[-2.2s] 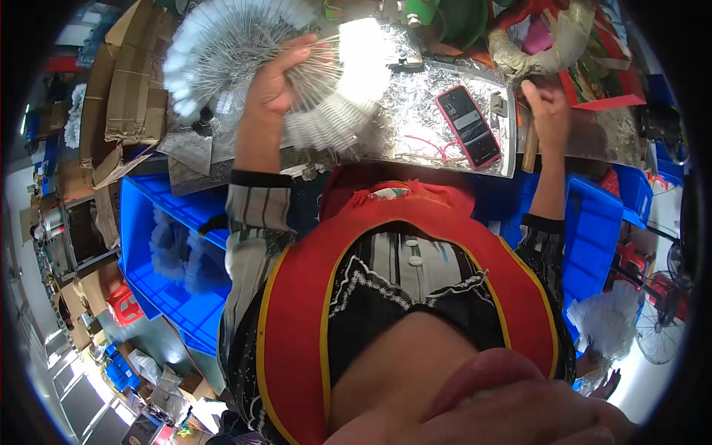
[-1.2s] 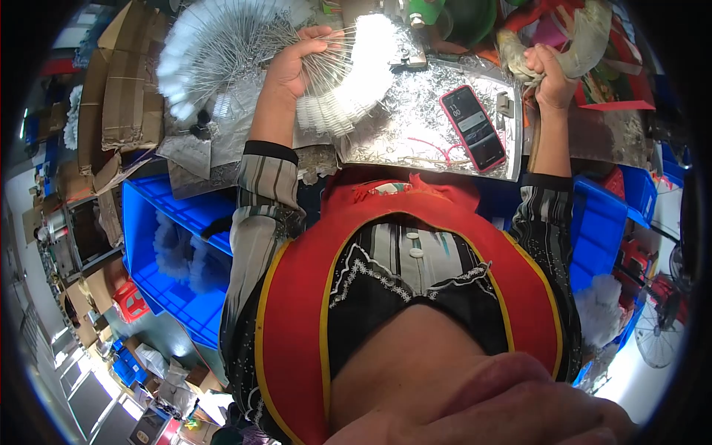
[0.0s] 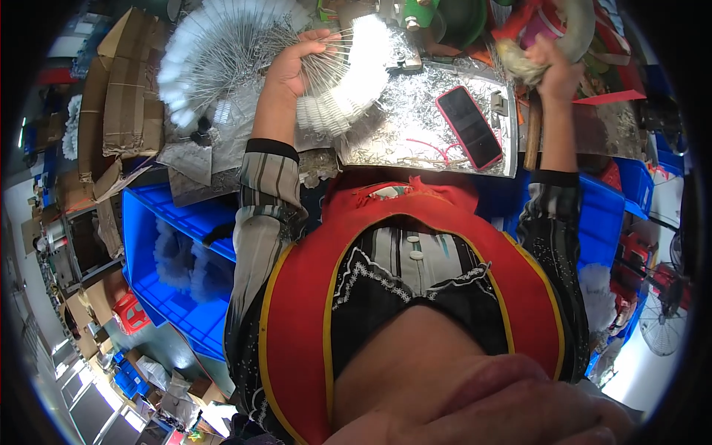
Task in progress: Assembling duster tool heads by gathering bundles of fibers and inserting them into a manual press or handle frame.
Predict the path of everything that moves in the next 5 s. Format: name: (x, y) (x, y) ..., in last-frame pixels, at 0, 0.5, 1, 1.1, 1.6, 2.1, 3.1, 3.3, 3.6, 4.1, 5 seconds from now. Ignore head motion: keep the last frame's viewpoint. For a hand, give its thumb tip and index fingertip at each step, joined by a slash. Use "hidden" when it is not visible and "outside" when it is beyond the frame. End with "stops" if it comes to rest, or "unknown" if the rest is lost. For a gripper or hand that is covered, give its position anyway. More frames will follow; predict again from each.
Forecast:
fanned bundle of white wire-stem brushes: (344, 72) (346, 68) (347, 66) (351, 64) (355, 57) (358, 57) (354, 61) (354, 63) (356, 62) (357, 57) (362, 55)
cloth-wrapped curved press handle: (572, 43) (574, 24) (572, 28) (563, 49) (574, 32) (566, 51) (573, 33) (574, 21) (561, 52) (573, 33) (576, 31)
left hand: (321, 48)/(327, 34) (320, 41)/(322, 28) (321, 38)/(322, 26) (324, 34)/(326, 23) (322, 29)/(322, 22) (325, 28)/(323, 21) (323, 36)/(331, 30) (322, 37)/(329, 31) (323, 37)/(330, 31) (322, 33)/(324, 24) (327, 30)/(325, 24)
right hand: (541, 40)/(541, 48) (546, 25)/(557, 46) (544, 28)/(549, 45) (529, 41)/(529, 53) (540, 29)/(551, 51) (531, 41)/(528, 49) (539, 30)/(546, 50) (547, 19)/(560, 41) (524, 45)/(523, 52) (538, 30)/(545, 50) (544, 30)/(552, 50)

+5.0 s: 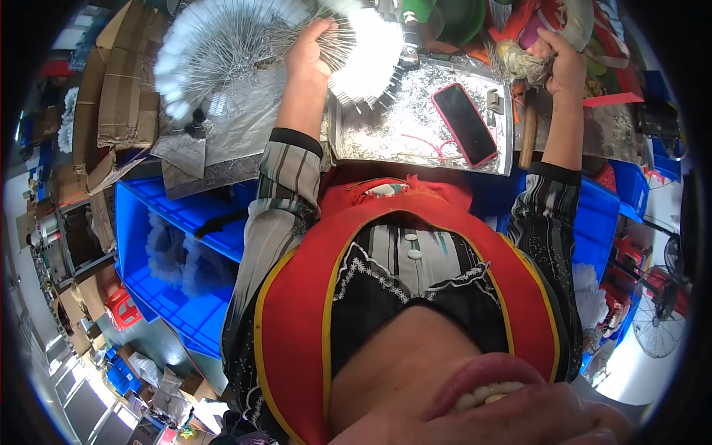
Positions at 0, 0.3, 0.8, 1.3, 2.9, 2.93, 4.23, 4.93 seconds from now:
fanned bundle of white wire-stem brushes: (360, 50) (360, 49) (356, 55) (355, 56) (349, 55) (349, 55) (334, 61) (321, 59)
cloth-wrapped curved press handle: (576, 33) (577, 22) (573, 32) (574, 36) (577, 31) (577, 29) (548, 49) (533, 4)
left hand: (326, 24)/(324, 18) (327, 22)/(324, 19) (327, 28)/(334, 26) (316, 28)/(323, 27) (322, 31)/(324, 21) (322, 30)/(323, 21) (315, 27)/(324, 27) (298, 29)/(310, 31)
right hand: (544, 30)/(551, 50) (546, 24)/(556, 43) (539, 29)/(545, 48) (540, 32)/(546, 53) (545, 30)/(552, 50) (546, 29)/(554, 49) (529, 40)/(531, 33) (507, 39)/(511, 35)

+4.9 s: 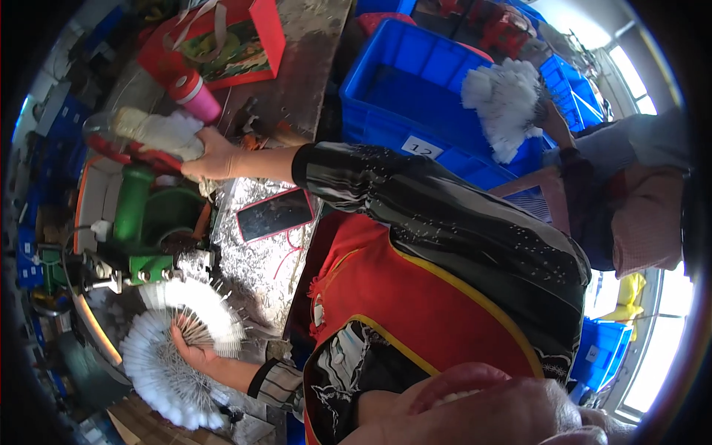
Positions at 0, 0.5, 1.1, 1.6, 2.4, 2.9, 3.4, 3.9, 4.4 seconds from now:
fanned bundle of white wire-stem brushes: (200, 315) (197, 318) (198, 313) (201, 316) (205, 304) (200, 298) stops
cloth-wrapped curved press handle: (156, 130) (153, 133) (157, 126) (156, 134) (195, 120) (161, 92) (174, 102) (189, 108) (175, 104)
right hand: (190, 166)/(188, 159) (184, 169)/(182, 160) (183, 163)/(186, 160) (187, 169)/(188, 167) (190, 156)/(202, 157) (171, 114)/(185, 110) (178, 139)/(194, 137) (193, 150)/(205, 152) (177, 138)/(196, 136)

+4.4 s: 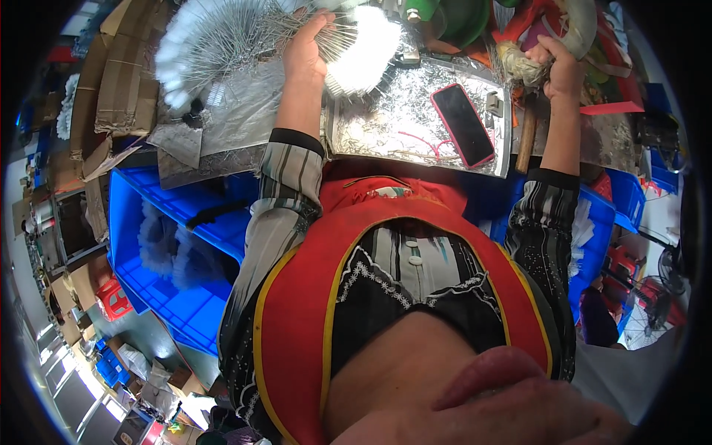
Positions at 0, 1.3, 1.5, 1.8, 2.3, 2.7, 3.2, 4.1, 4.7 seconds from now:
cloth-wrapped curved press handle: (577, 40) (575, 42) (575, 43) (578, 29) (569, 49) (570, 44) (571, 40) (579, 24) (577, 33)
left hand: (321, 18)/(325, 16) (311, 23)/(313, 16) (315, 23)/(316, 15) (313, 21)/(316, 17) (321, 25)/(322, 19) (321, 24)/(318, 18) (322, 22)/(320, 16) (316, 18)/(313, 17) (306, 25)/(304, 22)
right hand: (543, 34)/(549, 54) (541, 37)/(543, 55) (541, 37)/(543, 55) (544, 30)/(549, 47) (530, 40)/(531, 55) (536, 39)/(538, 54) (537, 37)/(538, 49) (549, 29)/(556, 45) (545, 30)/(552, 50)

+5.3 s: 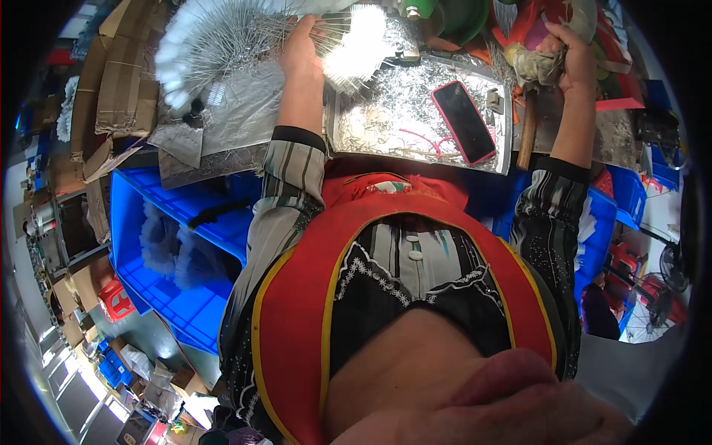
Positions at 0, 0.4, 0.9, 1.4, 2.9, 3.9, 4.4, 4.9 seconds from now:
cloth-wrapped curved press handle: (582, 24) (568, 43) (571, 44) (577, 33) (577, 35) (580, 33) (570, 45) (575, 35)
right hand: (550, 25)/(560, 45) (530, 41)/(529, 52) (530, 37)/(531, 51) (542, 31)/(546, 50) (544, 31)/(548, 51) (547, 29)/(552, 48) (531, 41)/(531, 53) (540, 32)/(544, 50)

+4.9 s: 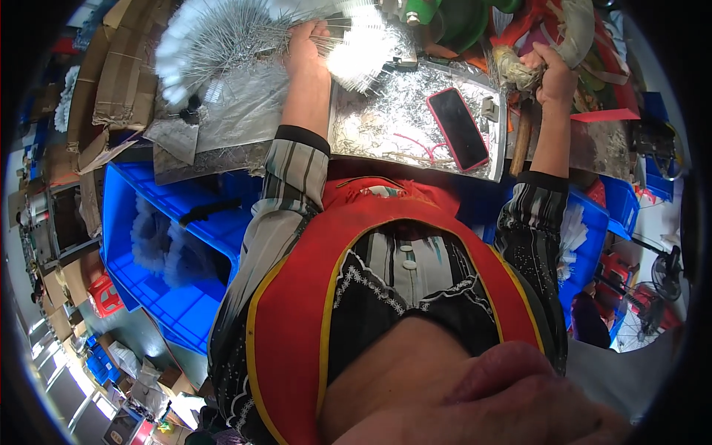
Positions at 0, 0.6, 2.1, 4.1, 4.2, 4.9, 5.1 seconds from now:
cloth-wrapped curved press handle: (574, 47) (570, 51) (574, 47) (580, 30) (580, 30) (574, 46) (574, 48)
left hand: (315, 23)/(305, 23) (317, 19)/(307, 20) (322, 36)/(330, 39) (330, 23)/(321, 15) (329, 23)/(320, 15) (318, 29)/(323, 28) (318, 29)/(321, 23)

